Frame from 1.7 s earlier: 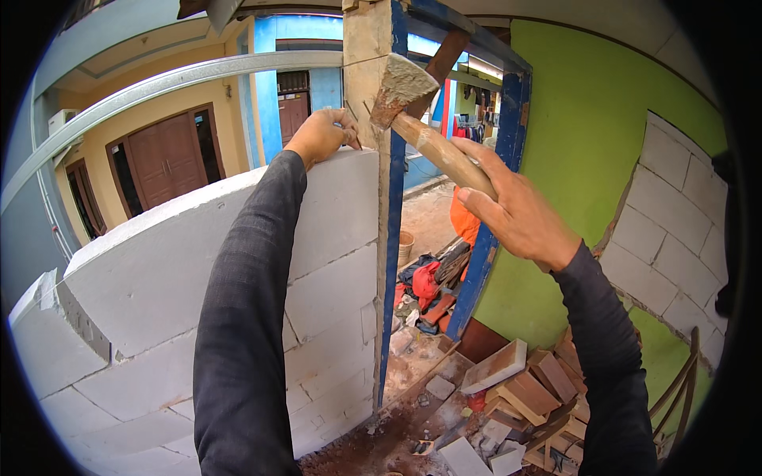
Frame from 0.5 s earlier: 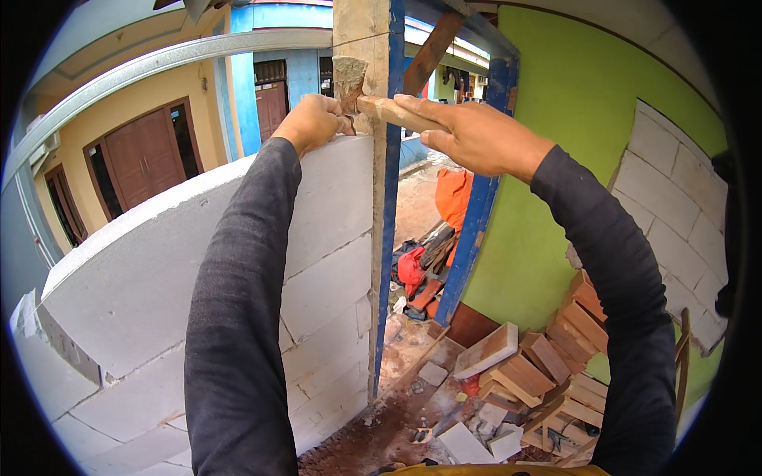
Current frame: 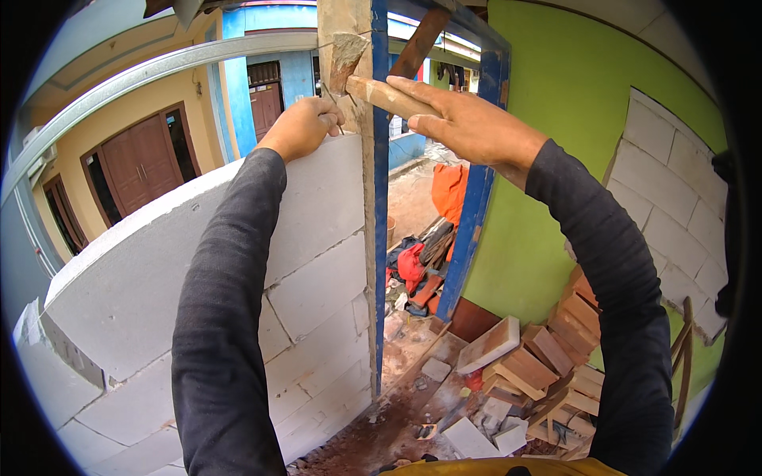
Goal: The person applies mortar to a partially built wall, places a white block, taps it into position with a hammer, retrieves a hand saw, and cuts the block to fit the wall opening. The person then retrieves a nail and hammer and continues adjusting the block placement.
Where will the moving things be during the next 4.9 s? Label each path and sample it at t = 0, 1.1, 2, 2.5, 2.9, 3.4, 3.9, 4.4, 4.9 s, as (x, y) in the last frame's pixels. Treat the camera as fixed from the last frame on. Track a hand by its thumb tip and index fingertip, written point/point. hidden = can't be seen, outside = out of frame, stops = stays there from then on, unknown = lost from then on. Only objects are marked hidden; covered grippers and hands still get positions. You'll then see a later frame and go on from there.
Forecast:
wooden-handled hatchet hammer: (386, 96) (369, 100) (362, 112) (356, 69) (361, 71) (375, 124) (367, 96) (373, 69) (366, 122)
left hand: (332, 118)/(337, 122) (325, 152)/(283, 152) (327, 160)/(282, 153) stops
right hand: (414, 122)/(395, 79) (410, 120)/(379, 81) (403, 123)/(370, 90) (399, 112)/(371, 69) (399, 125)/(369, 82) (407, 139)/(379, 107) (405, 124)/(379, 83) (402, 116)/(380, 69) (414, 138)/(391, 101)

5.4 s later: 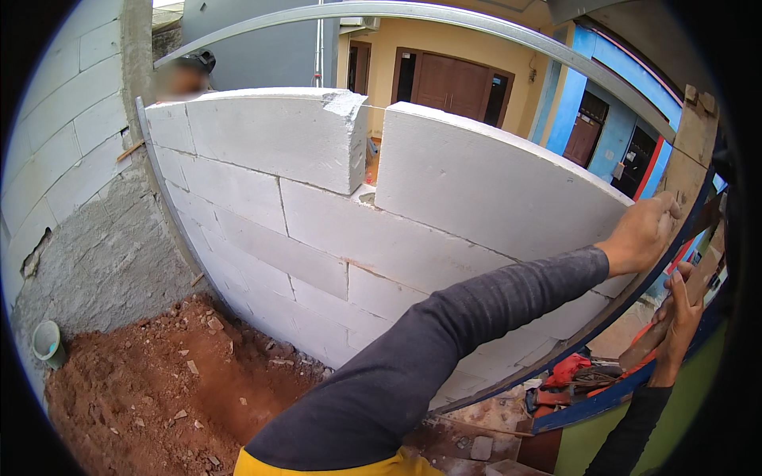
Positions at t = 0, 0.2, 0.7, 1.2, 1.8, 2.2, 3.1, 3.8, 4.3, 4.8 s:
wooden-handled hatchet hammer: (681, 300) (663, 297) (658, 348) (605, 428) (646, 404) (696, 229) (675, 216) (684, 209) (676, 216) (690, 172)
small metal nail: hidden hidden (612, 360) (656, 198) (650, 210) hidden hidden hidden hidden (656, 215)
left hand: (665, 217)/(668, 218) (644, 271)/(656, 252) (618, 340)/(619, 340) (649, 186)/(646, 185) (646, 203)/(643, 207) (644, 207)/(642, 206) (639, 209)/(636, 201) (643, 214)/(643, 208) (639, 213)/(636, 201) (616, 236)/(605, 195)
right hand: (679, 272)/(679, 265) (631, 304)/(634, 300) (624, 346)/(628, 343) (578, 445)/(601, 427) (625, 431)/(648, 407) (698, 274)/(707, 231) (685, 250)/(684, 215) (692, 249)/(694, 215) (687, 244)/(687, 211) (696, 231)/(698, 189)

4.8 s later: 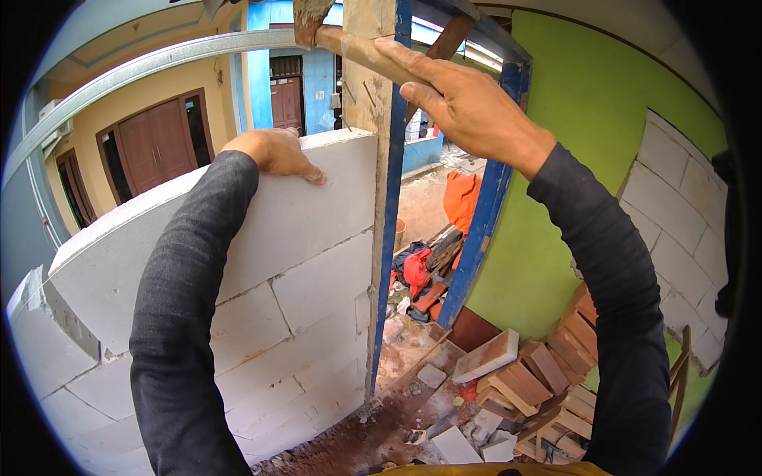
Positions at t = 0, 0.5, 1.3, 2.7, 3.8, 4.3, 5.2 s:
wooden-handled hatchet hammer: (363, 52) (375, 76) (387, 120) outside hidden hidden outside
left hand: (322, 180)/(291, 150) (320, 181)/(291, 151) (318, 184)/(289, 148) (294, 157)/(287, 141) outside outside unknown
right hand: (409, 102)/(386, 61) (407, 115)/(385, 78) (405, 129)/(384, 94) (526, 454)/(522, 451) (472, 475)/outside outside outside

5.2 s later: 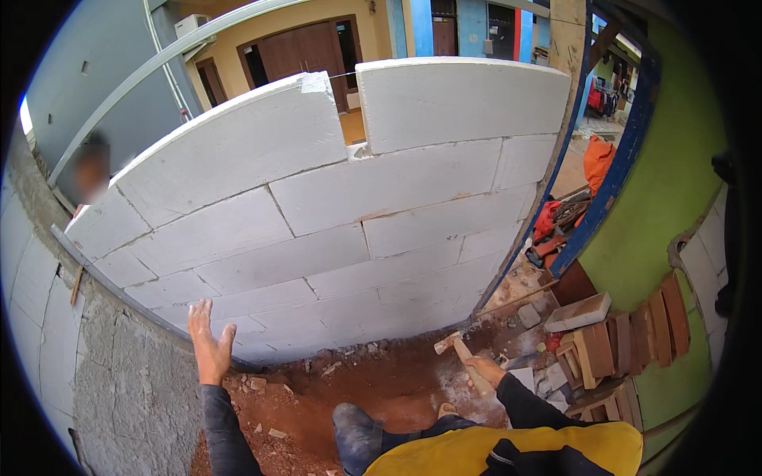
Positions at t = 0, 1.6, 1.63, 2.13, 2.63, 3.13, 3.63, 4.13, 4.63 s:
wooden-handled hatchet hammer: (467, 359) (377, 44) (388, 43) (421, 48) (454, 63) (459, 56) stops
left hand: (231, 331)/(208, 304) (202, 147)/(199, 121) (199, 142)/(199, 122) (189, 299)/(186, 287) outside (267, 430)/(274, 432) (322, 421)/(316, 412) (372, 407)/(364, 401) (452, 412)/(446, 407)
right hand: (466, 362)/(464, 365) (410, 73)/(424, 79) (420, 72)/(440, 73) (474, 74)/(465, 60) (488, 73)/(480, 70) (544, 198)/(539, 206) (457, 429)/(459, 437) (447, 465)/(449, 468) outside/(484, 475)

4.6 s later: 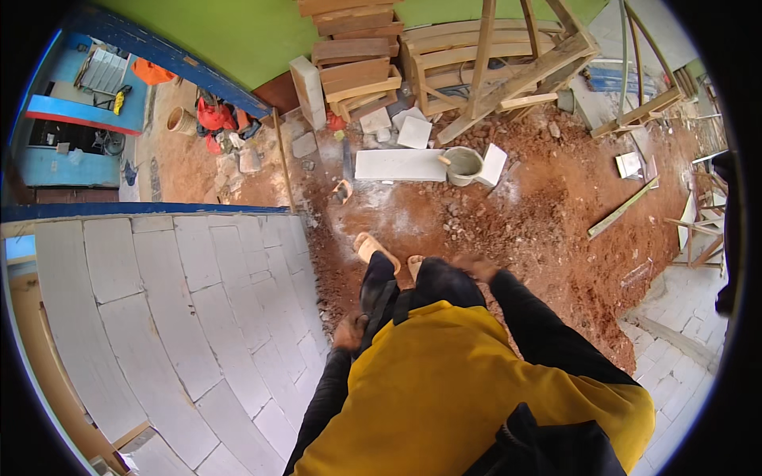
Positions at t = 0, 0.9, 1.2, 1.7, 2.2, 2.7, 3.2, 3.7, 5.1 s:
orange-handled hand saw: (346, 171) (346, 171) (347, 175) (391, 231) (348, 237) (322, 225) (340, 254) (282, 360) (181, 460)
left hand: (357, 319)/(353, 318) (346, 213)/(336, 212) (344, 203)/(330, 205) (360, 199)/(352, 202) (356, 263)/(348, 262) (271, 445)/(266, 444) (264, 475)/(259, 474) outside outside
right hand: (457, 263)/(451, 264) (428, 218)/(432, 204) (431, 204)/(436, 190) (417, 205)/(415, 183) (348, 229)/(354, 232) (340, 227)/(342, 227) (344, 252)/(352, 249) (272, 350)/(283, 344) outside

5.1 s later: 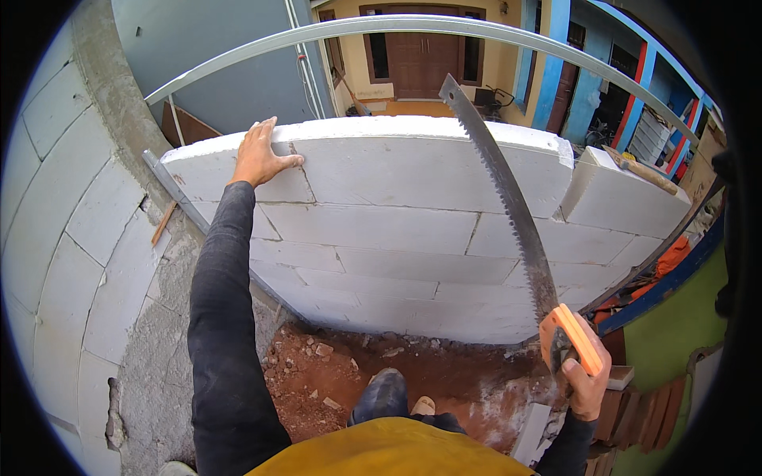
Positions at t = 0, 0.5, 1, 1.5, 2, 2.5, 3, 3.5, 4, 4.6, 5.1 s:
orange-handled hand saw: (526, 232) (412, 177) (291, 179) (287, 174) (291, 163) (313, 170) (323, 189) (317, 191) (306, 187) (308, 190) (305, 183)
left hand: (300, 160)/(273, 119) (281, 163)/(271, 124) (263, 166)/(270, 133) (271, 167)/(272, 133) (272, 166)/(271, 135) (270, 166)/(267, 139) (266, 172)/(264, 142) (264, 175)/(268, 137) stops
right hand: (570, 363)/(579, 315) (449, 287)/(459, 228) (281, 298)/(266, 222) (259, 280)/(268, 213) (281, 275)/(274, 195) (314, 278)/(304, 204) (300, 307)/(303, 228) (270, 302)/(287, 238) (237, 292)/(240, 242) (237, 306)/(251, 243) (242, 303)/(247, 236)

